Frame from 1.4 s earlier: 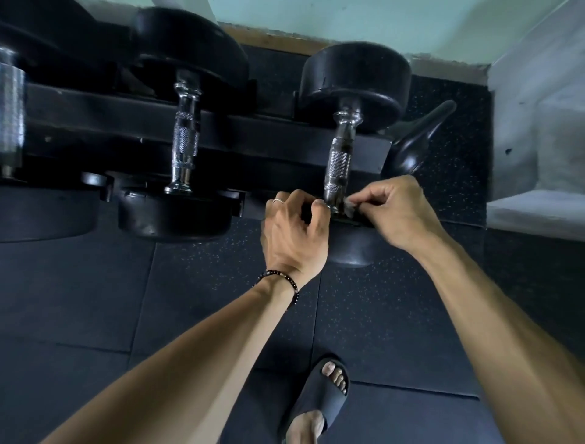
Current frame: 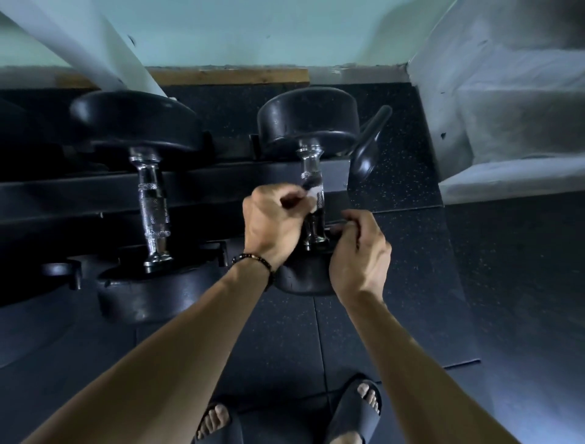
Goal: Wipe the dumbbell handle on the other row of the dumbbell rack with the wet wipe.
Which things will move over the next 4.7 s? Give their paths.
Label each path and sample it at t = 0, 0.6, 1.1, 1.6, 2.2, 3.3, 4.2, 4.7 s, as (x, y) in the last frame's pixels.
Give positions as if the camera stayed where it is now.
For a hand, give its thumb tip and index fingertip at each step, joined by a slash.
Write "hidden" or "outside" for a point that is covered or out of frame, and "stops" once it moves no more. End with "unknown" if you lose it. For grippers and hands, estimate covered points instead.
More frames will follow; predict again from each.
white wet wipe: (314, 196) (318, 159) (321, 209) (310, 219) (306, 201) (297, 184) (298, 163) (306, 225)
left hand: (316, 196)/(311, 204) (318, 167)/(317, 172) (328, 206)/(319, 213) (317, 217)/(307, 222) (311, 210)/(303, 207) (302, 189)/(298, 185) (302, 173)/(302, 167) (307, 218)/(304, 222)
right hand: (354, 225)/(341, 214) (341, 232)/(329, 229) (346, 234)/(336, 227) (350, 234)/(336, 233) (350, 234)/(334, 239) stops

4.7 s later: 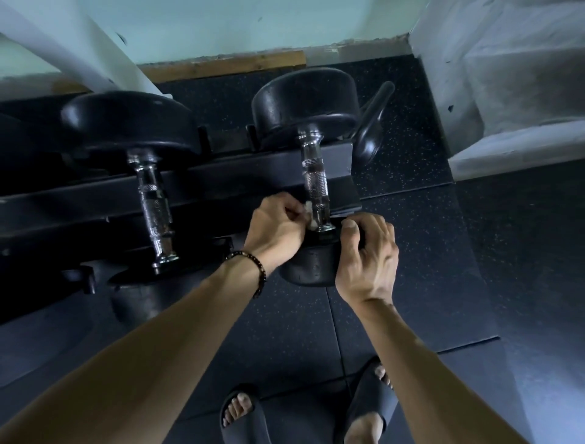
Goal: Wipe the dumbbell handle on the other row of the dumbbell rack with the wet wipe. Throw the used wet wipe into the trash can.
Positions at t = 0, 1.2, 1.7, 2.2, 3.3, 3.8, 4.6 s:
white wet wipe: (310, 214) (325, 179) (296, 208) (304, 287) hidden hidden hidden
left hand: (310, 207)/(307, 212) (306, 191)/(314, 174) (288, 204)/(292, 206) (284, 304)/(298, 303) unknown
right hand: (354, 221)/(342, 229) (355, 221)/(341, 230) (337, 220)/(337, 205) (325, 291)/(314, 291) unknown

